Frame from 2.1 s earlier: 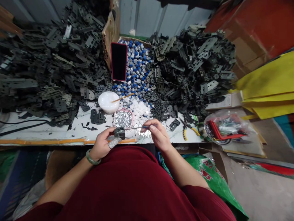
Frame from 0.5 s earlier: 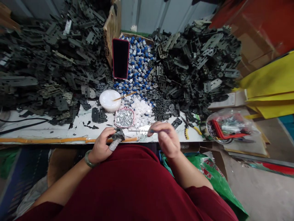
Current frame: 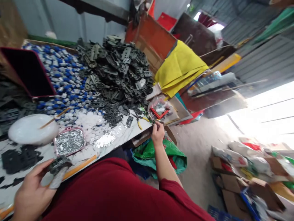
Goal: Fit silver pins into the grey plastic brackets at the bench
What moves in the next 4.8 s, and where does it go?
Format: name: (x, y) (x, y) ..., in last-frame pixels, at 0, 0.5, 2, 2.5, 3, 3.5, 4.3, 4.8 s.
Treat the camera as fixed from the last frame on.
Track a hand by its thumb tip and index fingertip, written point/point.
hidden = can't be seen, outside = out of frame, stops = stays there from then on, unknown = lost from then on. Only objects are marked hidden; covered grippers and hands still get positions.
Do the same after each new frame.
grey plastic bracket assembly: hidden hidden (57, 166) (58, 167) (62, 164) (62, 161) (56, 164) (65, 167)
right hand: (155, 124)/(155, 121) (154, 120)/(155, 119) (64, 177)/(57, 164) (56, 185)/(54, 170) (62, 162)/(74, 165) (66, 156)/(73, 155) (129, 123)/(129, 121) (137, 128)/(141, 117)

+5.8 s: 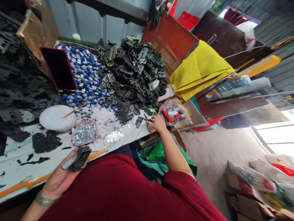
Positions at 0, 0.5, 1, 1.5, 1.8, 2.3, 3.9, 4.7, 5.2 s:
grey plastic bracket assembly: (80, 158) (82, 158) (86, 156) (90, 151) (89, 150) (77, 149) (76, 154) (62, 162) hidden
yellow-handled pliers: (149, 120) (150, 121) (149, 124) (148, 128) (148, 126) (116, 140) (105, 141) (106, 142) (149, 120)
left hand: (78, 155)/(79, 148) (82, 153)/(81, 147) (85, 152)/(85, 146) (86, 150)/(89, 141) (86, 152)/(89, 142) (83, 152)/(75, 148) (79, 156)/(75, 151) (63, 165)/(65, 158) unknown
right hand: (147, 123)/(151, 119) (149, 124)/(149, 125) unknown

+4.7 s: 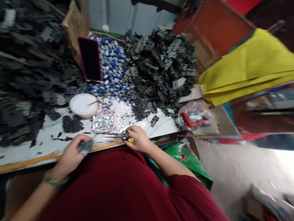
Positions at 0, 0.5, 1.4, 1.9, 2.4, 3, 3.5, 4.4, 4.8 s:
yellow-handled pliers: (124, 136) (168, 122) (167, 120) stops
grey plastic bracket: (68, 124) (68, 124) (56, 130) (71, 141) (98, 134) (103, 134) (104, 137) (114, 136) (114, 138)
right hand: (126, 139)/(130, 138) (166, 126)/(169, 123) (109, 121)/(109, 121) (104, 122)/(106, 122) (109, 120)/(107, 121) (108, 125)/(105, 126) (106, 131)/(103, 131) (124, 124)/(124, 126) (118, 133)/(117, 133)

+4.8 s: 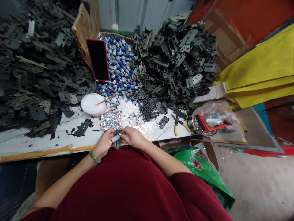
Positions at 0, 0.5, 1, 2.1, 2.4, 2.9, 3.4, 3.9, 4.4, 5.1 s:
grey plastic bracket: (117, 138) (117, 137) (118, 139) (119, 139) (116, 138) (116, 140) (110, 143) (105, 128) (101, 133) (89, 124)
small blue and silver motor: hidden hidden hidden hidden hidden hidden (122, 86) (111, 126) (105, 132) (92, 121)
left hand: (122, 137)/(117, 134) (122, 136)/(117, 134) (122, 137)/(117, 134) (123, 138)/(120, 134) (121, 139)/(119, 134) (119, 141)/(120, 135) (115, 140)/(110, 136) (108, 127)/(103, 125) (103, 129)/(101, 126) (87, 120)/(84, 118)
right hand: (122, 133)/(122, 133) (140, 117)/(141, 118) (119, 131)/(121, 132) (142, 122)/(142, 122) (119, 133)/(123, 133) (118, 134)/(118, 130) (123, 91)/(120, 88) (110, 125)/(109, 125) (110, 99)/(112, 98) (110, 91)/(111, 97)

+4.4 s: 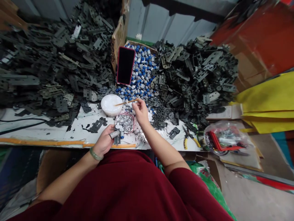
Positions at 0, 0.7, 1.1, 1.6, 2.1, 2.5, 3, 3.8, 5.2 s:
grey plastic bracket: (118, 135) (108, 124) (109, 129) (115, 133) (121, 136) (123, 140) (124, 142) (127, 141) (129, 145)
wooden stick: (127, 102) (128, 107) (135, 98) (124, 101) stops
grey plastic cover plate: hidden hidden hidden hidden (143, 119) (126, 140) (125, 138) (128, 138) (130, 143)
small blue and silver motor: (122, 134) (111, 122) (113, 127) (119, 131) (125, 136) hidden hidden hidden hidden
left hand: (121, 132)/(118, 128) (107, 120)/(103, 118) (111, 124)/(107, 121) (117, 130)/(113, 126) (125, 133)/(123, 129) (127, 137)/(126, 133) (129, 144)/(129, 138) (132, 143)/(129, 137) (129, 145)/(129, 142)
right hand: (131, 103)/(132, 102) (138, 98)/(135, 103) (145, 93)/(140, 96) (154, 107)/(151, 102) (146, 116)/(147, 112) (126, 134)/(129, 131) (129, 139)/(132, 140) (132, 132)/(131, 133) (132, 138)/(133, 138)

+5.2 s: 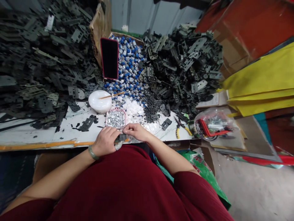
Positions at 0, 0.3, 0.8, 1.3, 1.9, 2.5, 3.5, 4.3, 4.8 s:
grey plastic bracket: (120, 139) (121, 140) (119, 142) (119, 141) (113, 130) (107, 134) hidden hidden hidden
grey plastic cover plate: (121, 136) (121, 137) (119, 140) (120, 139) (113, 128) (107, 133) hidden hidden hidden
grey plastic bracket: (88, 123) (88, 123) (88, 123) (88, 123) (88, 123) (88, 123) (97, 127) (113, 128) (113, 128)
right hand: (122, 131)/(124, 132) (121, 132)/(123, 134) (122, 135)/(122, 137) (120, 148)/(122, 138) (114, 130)/(119, 132) (104, 144)/(104, 134) (117, 121)/(118, 121) (116, 119)/(117, 122) (116, 122)/(116, 123)

